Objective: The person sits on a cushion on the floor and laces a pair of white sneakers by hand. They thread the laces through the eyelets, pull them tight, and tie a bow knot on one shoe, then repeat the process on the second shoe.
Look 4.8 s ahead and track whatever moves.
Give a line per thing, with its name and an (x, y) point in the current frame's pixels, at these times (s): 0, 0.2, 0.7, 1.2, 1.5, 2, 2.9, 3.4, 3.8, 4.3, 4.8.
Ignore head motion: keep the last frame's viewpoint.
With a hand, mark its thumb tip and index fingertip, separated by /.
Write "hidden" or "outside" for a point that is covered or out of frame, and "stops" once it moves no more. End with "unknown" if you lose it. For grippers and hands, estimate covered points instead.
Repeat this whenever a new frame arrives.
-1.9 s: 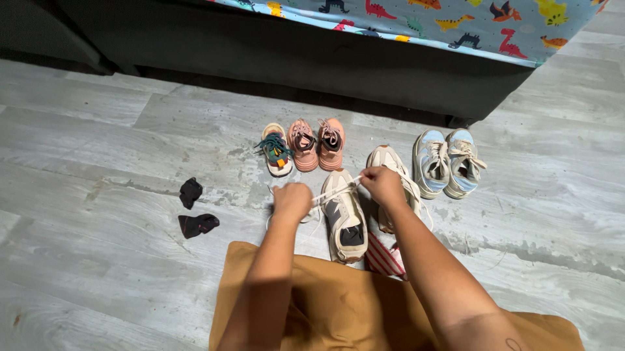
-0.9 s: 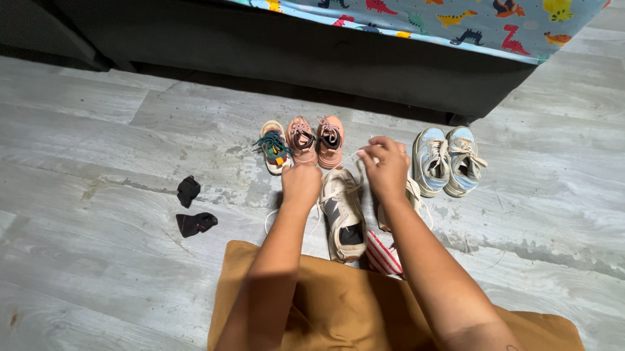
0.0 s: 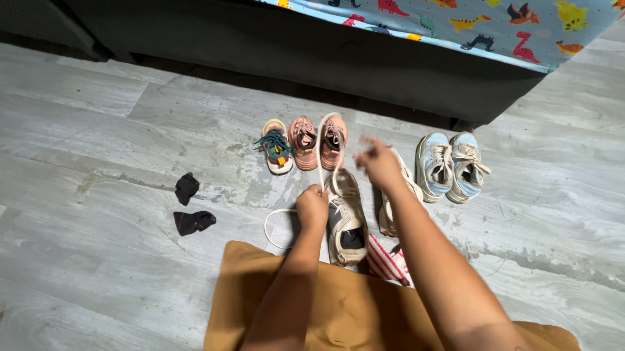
white shoelace: (326, 171) (327, 181) (329, 186) (330, 186) (331, 189) (331, 193) (331, 184) (331, 171) (336, 180) (315, 184) (338, 198)
left hand: (328, 191)/(322, 192) (327, 189)/(322, 191) (330, 191)/(325, 189) (334, 193)/(329, 190) (334, 196)/(332, 192) (341, 199)/(337, 196) (330, 188)/(329, 186) (313, 154)/(311, 146) (332, 147)/(336, 145) (276, 156)/(274, 149) (332, 207)/(326, 205)
right hand: (357, 157)/(361, 144) (349, 198)/(349, 198) (347, 210)/(347, 201) (345, 211)/(346, 201) (345, 209)/(346, 201) (345, 205)/(346, 201) (348, 204)/(350, 210) (353, 201)/(351, 205) (343, 208)/(344, 206) (351, 203)/(351, 203) (362, 189)/(357, 192)

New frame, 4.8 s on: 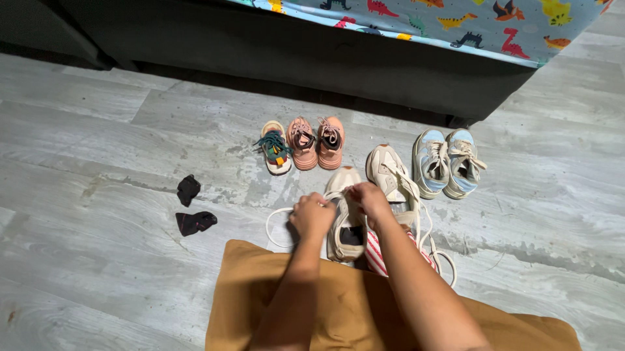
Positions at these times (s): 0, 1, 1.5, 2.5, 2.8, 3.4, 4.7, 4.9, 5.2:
white shoelace: (336, 196) (367, 166) (340, 190) (350, 190) (347, 195) (346, 197) (354, 200) (362, 199) (381, 196)
left hand: (330, 205)/(324, 203) (343, 207)/(338, 204) (338, 205)/(333, 205) (339, 203)/(334, 202) (336, 189)/(338, 186) (341, 189)/(341, 188) (341, 212)/(338, 202) (335, 207)/(339, 206) (342, 211)/(348, 207)
right hand: (360, 187)/(354, 190) (463, 128)/(454, 131) (345, 197)/(348, 189) (380, 183)/(383, 184) (367, 207)/(371, 201) (346, 203)/(349, 200) (382, 165)/(369, 168) (406, 123)/(401, 119) (459, 89)/(442, 82)

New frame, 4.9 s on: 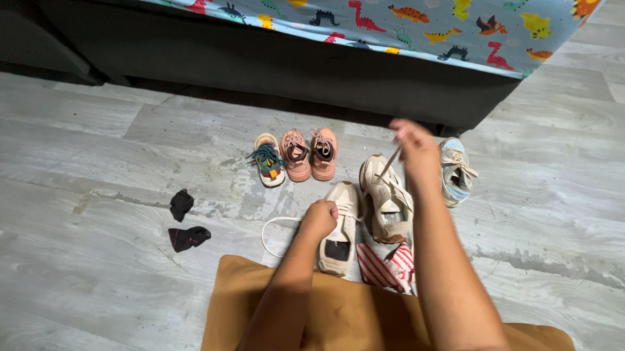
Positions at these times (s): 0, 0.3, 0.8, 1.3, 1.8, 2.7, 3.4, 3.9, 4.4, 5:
white sneaker with dark insole: (340, 228) (342, 229) (342, 227) (342, 227) (341, 224) (341, 223) (340, 222) (345, 212) (342, 213) (340, 210)
white shoelace: (357, 210) (375, 209) (354, 203) (352, 206) (348, 204) (347, 202) (349, 203) (316, 202) (339, 200) (327, 206)
left hand: (331, 217)/(335, 216) (337, 221)/(343, 216) (342, 220)/(345, 216) (337, 224)/(341, 218) (333, 219)/(339, 218) (347, 217)/(346, 213) (344, 212)/(337, 208) (264, 204)/(260, 203) (332, 202)/(332, 194) (304, 206)/(302, 207)
right hand: (400, 134)/(395, 130) (450, 103)/(433, 95) (367, 196)/(365, 189) (361, 208)/(362, 204) (362, 202)/(365, 194) (354, 206)/(360, 190) (349, 227)/(357, 222) (361, 215)/(367, 214) (354, 214)/(362, 217) (357, 210)/(364, 211)

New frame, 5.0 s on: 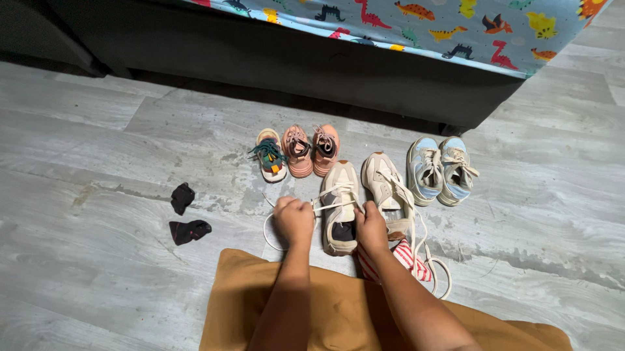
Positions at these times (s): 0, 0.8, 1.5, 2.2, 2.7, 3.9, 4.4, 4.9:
white sneaker with dark insole: (340, 209) (337, 210) (337, 210) (335, 217) stops
white shoelace: (327, 205) (338, 196) (342, 200) (337, 202) (338, 199) (341, 206) (334, 203) (334, 201)
left hand: (305, 204)/(302, 205) (327, 198)/(330, 179) (346, 199)/(347, 196) (337, 199)/(336, 193) (341, 206)/(340, 205) (339, 213)/(335, 205) (333, 232)/(323, 208) (330, 213)/(322, 214)
right hand: (357, 209)/(363, 210) (351, 213)/(359, 215) (349, 214)/(357, 215) (345, 216)/(353, 217) (348, 204)/(347, 205) (346, 211)/(351, 205) (344, 220)/(343, 204) (352, 206)/(351, 198)

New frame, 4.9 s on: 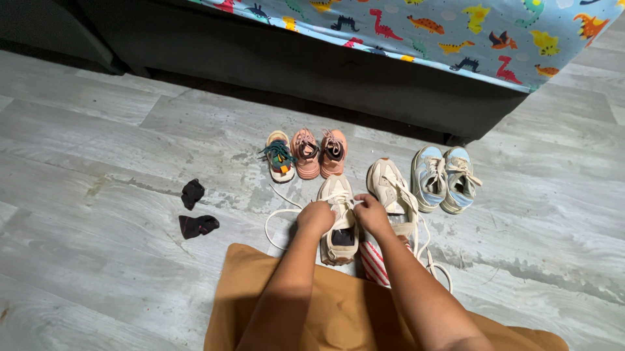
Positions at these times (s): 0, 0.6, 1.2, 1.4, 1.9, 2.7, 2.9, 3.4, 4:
left hand: (336, 212)/(327, 213) (341, 201)/(341, 201) (344, 208)/(344, 209) (349, 215)/(349, 209) (350, 212)/(349, 211) (344, 213)/(343, 205) (344, 214)/(341, 212) (339, 218)/(331, 205) (348, 206)/(345, 204)
right hand: (357, 207)/(356, 199) (347, 204)/(350, 208) (353, 205)/(351, 205) (356, 204)/(352, 203) (357, 207)/(355, 209) (359, 210)/(361, 204) (357, 210)/(357, 204) (347, 218)/(347, 210) (350, 197)/(349, 193)

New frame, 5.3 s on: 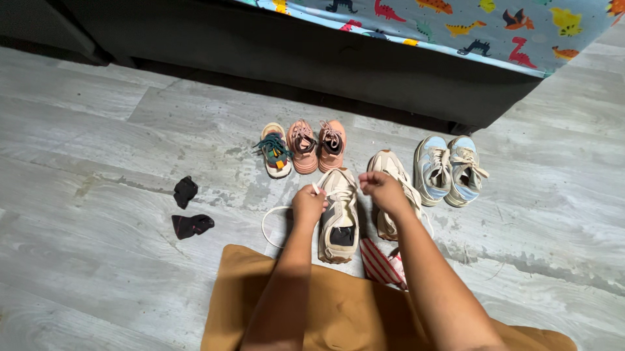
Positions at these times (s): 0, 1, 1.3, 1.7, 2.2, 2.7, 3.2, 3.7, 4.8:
white sneaker with dark insole: (339, 215) (340, 216) (340, 216) (341, 216) (341, 215) (341, 215) (340, 215) (340, 214) (378, 183)
white shoelace: (333, 193) (335, 194) (335, 194) (337, 194) (336, 193) (337, 193) (337, 192) (337, 193) (369, 182)
left hand: (323, 193)/(324, 193) (335, 200)/(331, 193) (336, 199)/(332, 192) (335, 198)/(332, 192) (335, 201)/(332, 193) (335, 201)/(332, 194) (336, 202)/(333, 193) (334, 203)/(333, 196) (368, 199)/(366, 190)
right hand: (362, 186)/(358, 179) (347, 219)/(346, 212) (348, 218)/(351, 206) (355, 223)/(364, 205) (353, 229)/(359, 211) (353, 229)/(358, 212) (352, 229)/(357, 212) (352, 229)/(357, 211) (398, 219)/(399, 191)

